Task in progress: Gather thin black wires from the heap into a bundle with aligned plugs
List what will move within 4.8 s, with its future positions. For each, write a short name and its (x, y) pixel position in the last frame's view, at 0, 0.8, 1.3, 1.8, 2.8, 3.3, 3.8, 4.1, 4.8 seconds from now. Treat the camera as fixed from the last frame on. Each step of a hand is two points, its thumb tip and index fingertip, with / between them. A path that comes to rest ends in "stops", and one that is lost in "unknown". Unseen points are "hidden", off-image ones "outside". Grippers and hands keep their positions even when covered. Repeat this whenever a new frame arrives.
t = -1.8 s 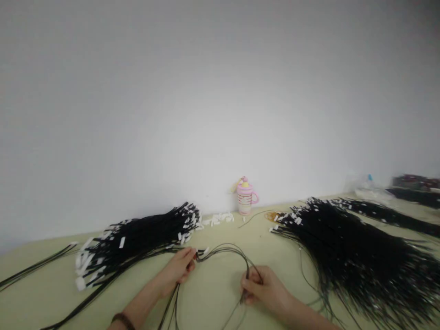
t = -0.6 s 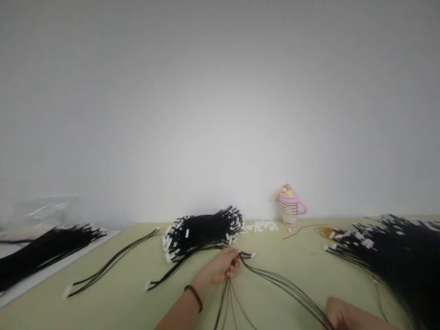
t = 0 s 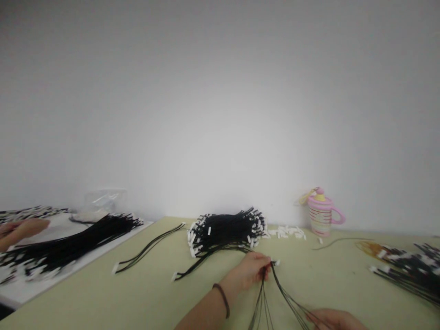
bundle of thin black wires with white plug: (278, 284) (281, 289) (280, 291) (281, 293) (277, 289) (279, 292) (291, 295) (298, 297) (299, 302)
small white plastic connector: hidden hidden hidden hidden hidden (293, 252) (296, 274) (297, 266) (294, 269)

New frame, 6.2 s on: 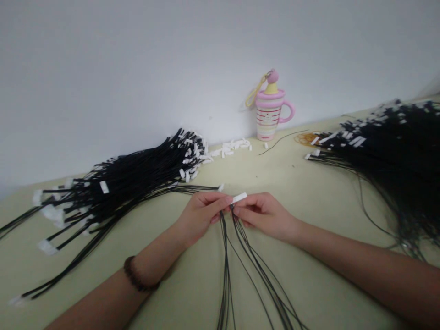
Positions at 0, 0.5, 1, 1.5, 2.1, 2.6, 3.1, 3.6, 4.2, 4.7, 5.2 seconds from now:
bundle of thin black wires with white plug: (239, 234) (233, 230) (235, 231) (229, 225) (219, 221) (220, 221) (221, 221) (221, 220) (223, 228) (226, 230) (227, 230)
small white plastic connector: (239, 198) (233, 193) (233, 191) (225, 184) (222, 186) (223, 186) (223, 186) (223, 186) (229, 194) (234, 197) (233, 196)
left hand: (234, 199)/(232, 208) (228, 194)/(226, 203) (229, 195)/(226, 204) (222, 188)/(222, 194) (217, 189)/(217, 193) (220, 190)/(220, 196) (220, 189)/(220, 195) (220, 189)/(220, 195) (226, 196)/(223, 205) (230, 202)/(228, 211) (230, 198)/(227, 208)
right hand: (233, 213)/(236, 220) (233, 218)/(237, 218) (239, 219)/(237, 215) (299, 145)/(298, 142) (246, 202)/(250, 215) (246, 208)/(250, 220) (247, 207)/(252, 219) (246, 207)/(252, 219) (246, 205)/(253, 214) (248, 205)/(250, 216) (248, 202)/(251, 217)

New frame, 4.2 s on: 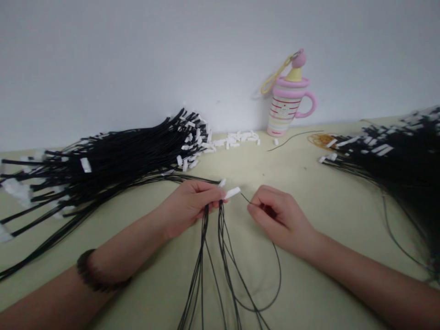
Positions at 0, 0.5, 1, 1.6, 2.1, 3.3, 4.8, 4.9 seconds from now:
bundle of thin black wires with white plug: (221, 232) (226, 236) (227, 235) (230, 236) (230, 235) (226, 282) (232, 324) outside
small white plastic connector: (233, 192) (238, 197) (238, 196) (241, 197) (237, 193) (239, 205) (252, 237) (261, 244)
left hand: (229, 194)/(224, 205) (234, 202)/(229, 212) (233, 197)/(229, 208) (236, 200)/(234, 207) (232, 195)/(229, 205) (234, 207)/(234, 215) (247, 235)/(240, 251) (254, 243)/(247, 260)
right hand: (252, 208)/(260, 220) (255, 209)/(256, 223) (256, 205)/(258, 223) (257, 205)/(260, 223) (249, 205)/(245, 216) (232, 235)/(239, 255) unknown

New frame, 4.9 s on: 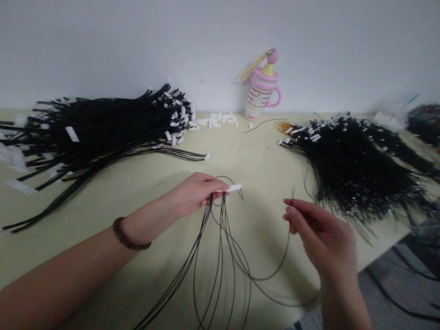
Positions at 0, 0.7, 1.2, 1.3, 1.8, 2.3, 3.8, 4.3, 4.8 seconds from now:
bundle of thin black wires with white plug: (223, 225) (232, 228) (232, 232) (232, 233) (233, 235) (222, 230) (228, 223) (229, 224) (226, 221)
small white plastic connector: (234, 188) (244, 196) (246, 198) (247, 201) (248, 204) (246, 187) (237, 185) stops
left hand: (231, 188)/(226, 197) (237, 195)/(233, 206) (241, 200)/(235, 210) (241, 202)/(240, 210) (244, 203)/(240, 213) (234, 187)/(233, 194) (232, 186)/(228, 194) (233, 187)/(228, 195) (231, 185)/(224, 192)
right hand: (289, 212)/(285, 203) (258, 213)/(257, 222) (258, 214)/(260, 224) (258, 214)/(259, 223) (258, 218)/(257, 224) (265, 212)/(264, 215) unknown

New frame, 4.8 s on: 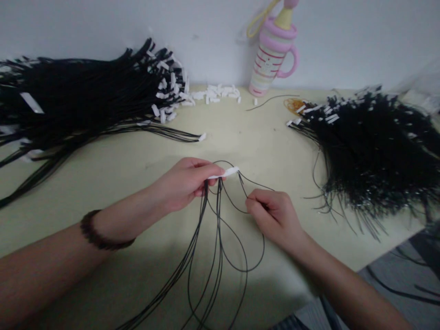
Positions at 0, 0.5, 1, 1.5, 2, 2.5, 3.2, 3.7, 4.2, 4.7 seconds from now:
bundle of thin black wires with white plug: (219, 213) (220, 212) (220, 213) (220, 212) (220, 213) (220, 210) (220, 210) (226, 222) (230, 231) (228, 228)
small white plastic connector: (232, 171) (233, 171) (233, 170) (232, 170) (232, 169) (231, 165) (231, 165) (241, 178) (246, 185) (244, 184)
left hand: (227, 172)/(218, 180) (227, 173)/(220, 182) (228, 173)/(219, 180) (227, 172)/(219, 179) (228, 171)/(221, 179) (226, 167)/(223, 174) (226, 170)/(221, 178) (235, 182)/(230, 191) (240, 189)/(235, 200) (237, 186)/(233, 194)
right hand: (250, 202)/(257, 219) (247, 202)/(251, 218) (245, 202)/(248, 218) (245, 200)/(248, 217) (245, 200)/(248, 217) (248, 192)/(249, 208) (252, 187)/(259, 199) (250, 201)/(249, 203) (257, 201)/(252, 207) (251, 201)/(246, 201)

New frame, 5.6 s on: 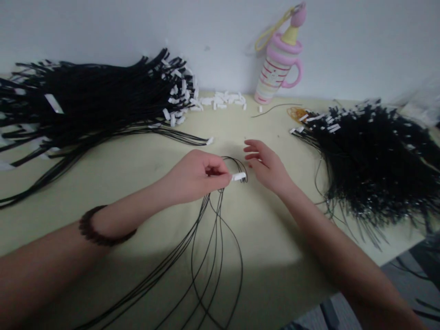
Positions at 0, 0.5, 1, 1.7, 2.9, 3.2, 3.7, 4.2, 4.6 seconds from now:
bundle of thin black wires with white plug: (218, 217) (220, 213) (223, 211) (220, 204) (219, 200) stops
small white plastic connector: (239, 176) (236, 169) (233, 167) (227, 164) stops
left hand: (230, 179)/(227, 186) (228, 171)/(226, 180) (229, 169)/(224, 177) (224, 165)/(218, 173) (220, 161)/(213, 168) (221, 162)/(215, 169) stops
right hand: (251, 162)/(244, 144) (219, 195)/(219, 201) (235, 198)/(229, 200) (290, 153)/(288, 166) (253, 189)/(262, 203) stops

